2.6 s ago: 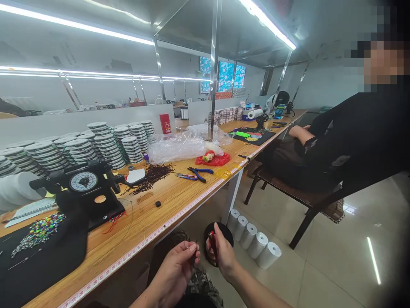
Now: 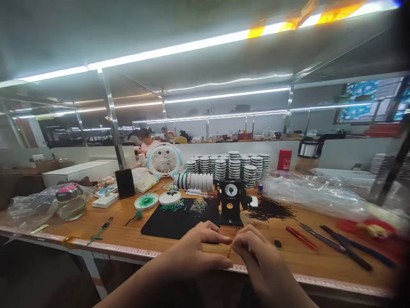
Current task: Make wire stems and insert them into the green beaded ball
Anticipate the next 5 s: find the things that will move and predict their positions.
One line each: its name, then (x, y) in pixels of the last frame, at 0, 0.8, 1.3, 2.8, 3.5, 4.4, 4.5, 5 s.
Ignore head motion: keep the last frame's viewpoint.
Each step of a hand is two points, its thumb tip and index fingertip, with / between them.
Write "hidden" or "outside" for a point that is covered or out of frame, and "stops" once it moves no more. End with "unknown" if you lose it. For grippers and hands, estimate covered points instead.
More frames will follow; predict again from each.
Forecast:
thin brown wire stem: (230, 250) (231, 253) (234, 262) (181, 245) (186, 194) (191, 172) (192, 173) hidden
left hand: (232, 264)/(234, 249) (235, 261)/(227, 270) (237, 265)/(229, 279) (176, 244)/(171, 259) (186, 197)/(182, 205) (191, 173)/(189, 177) (191, 174)/(189, 178) (193, 187)/(188, 192)
right hand: (240, 244)/(237, 257) (240, 249)/(235, 255) (236, 263)/(230, 267) (202, 217)/(201, 217) (198, 195)/(197, 199) (197, 172)/(196, 171) stops

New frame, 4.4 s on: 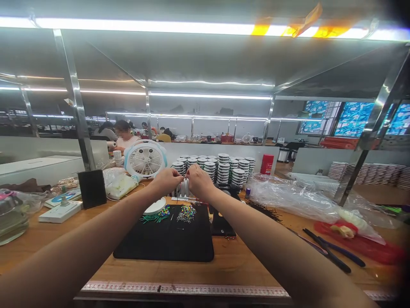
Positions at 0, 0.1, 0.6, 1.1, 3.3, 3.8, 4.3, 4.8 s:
green beaded ball: (111, 231) (111, 231) (111, 231) (111, 231) (111, 231) (111, 231) (121, 224) outside
left hand: (184, 178)/(181, 183) (183, 179)/(181, 184) (185, 195)/(178, 201) (186, 201)/(182, 209) (214, 271)/(216, 289) (153, 246)/(152, 250) (140, 241)/(134, 243) outside

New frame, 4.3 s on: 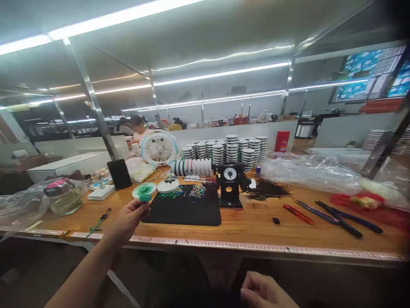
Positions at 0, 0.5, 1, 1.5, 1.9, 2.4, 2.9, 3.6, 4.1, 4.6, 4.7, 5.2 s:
green beaded ball: (145, 198) (222, 267) (218, 267) (204, 257) (203, 255) (209, 270) (197, 256) (206, 270) (210, 277) (209, 276) (207, 273) (202, 263)
left hand: (158, 206)/(154, 209) (230, 278)/(234, 280) (229, 279)/(232, 286) (219, 265)/(216, 270) (218, 263)/(214, 270) (223, 274)/(220, 283) (214, 267)/(213, 281) (220, 275)/(223, 294) (226, 286)/(226, 290) (221, 281)/(218, 297) (220, 279)/(217, 299) (216, 273)/(211, 284)
right hand: (238, 279)/(245, 293) (238, 282)/(235, 294) (233, 273)/(234, 286) (238, 296)/(244, 305) (242, 301)/(247, 307) (229, 289)/(230, 294) outside (232, 283)/(233, 296) (226, 278)/(224, 285) (226, 277)/(226, 287) (229, 278)/(228, 289) outside

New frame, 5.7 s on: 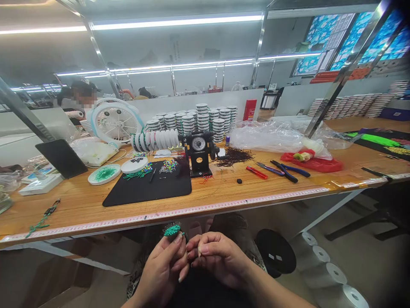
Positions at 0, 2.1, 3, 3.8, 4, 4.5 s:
green beaded ball: (172, 230) (160, 233) (148, 235) (121, 183) (122, 177) (120, 180)
left hand: (183, 236)/(179, 247) (181, 230)/(183, 223) (159, 238)/(160, 234) (136, 187)/(137, 193) (132, 176)/(127, 183) (132, 183)/(119, 189)
right hand: (201, 251)/(199, 250) (212, 237)/(213, 248) (228, 280)/(233, 285) (192, 261)/(197, 263) (192, 267)/(196, 268) (195, 258)/(199, 264)

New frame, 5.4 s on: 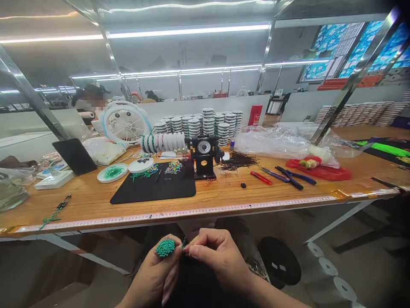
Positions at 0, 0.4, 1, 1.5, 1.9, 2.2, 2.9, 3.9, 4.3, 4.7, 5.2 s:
green beaded ball: (165, 248) (164, 250) (168, 242) (178, 236) (179, 245) (181, 242) (172, 229) (172, 226) (176, 228) (177, 234) (167, 231)
small green-tipped wire stem: (184, 244) (184, 243) (188, 241) (191, 240) (189, 239) (187, 237) (183, 235) hidden hidden hidden hidden
left hand: (180, 243)/(179, 251) (180, 245)/(178, 252) (186, 241)/(188, 250) (190, 244)/(190, 246) (191, 250)/(196, 245) (189, 243)/(189, 252) (182, 237)/(176, 249) (180, 235)/(174, 246) (182, 235)/(179, 244) (187, 241)/(189, 232) (176, 233)/(179, 240)
right hand: (191, 250)/(192, 256) (190, 249)/(191, 257) (188, 250)/(192, 259) (194, 237)/(194, 244) (190, 240)/(187, 244) (191, 241)/(189, 248) (191, 249)/(190, 256) (189, 244)/(189, 247) (188, 238)/(185, 242) (185, 243)/(183, 250) (189, 254)/(193, 260)

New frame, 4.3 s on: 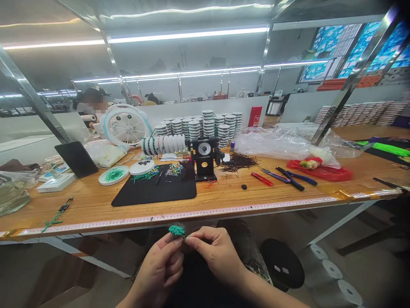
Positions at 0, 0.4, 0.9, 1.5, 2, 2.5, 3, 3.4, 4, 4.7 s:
green beaded ball: (177, 230) (178, 236) (168, 233) (171, 232) (170, 235) (170, 237) (172, 243) (168, 229) stops
left hand: (183, 238)/(180, 246) (187, 244)/(189, 235) (177, 236)/(179, 242) (181, 236)/(177, 249) (182, 240)/(173, 255) (180, 240)/(175, 253) (185, 242)/(184, 250) (177, 228)/(178, 241) (183, 236)/(180, 255) (180, 236)/(171, 251)
right hand: (189, 240)/(185, 245) (186, 246)/(184, 252) (190, 256)/(194, 263) (195, 238)/(200, 246) (198, 260)/(198, 262) (198, 252)/(202, 255) (186, 249)/(183, 242) (191, 251)/(194, 259) (196, 235)/(195, 243) (192, 244)/(191, 258)

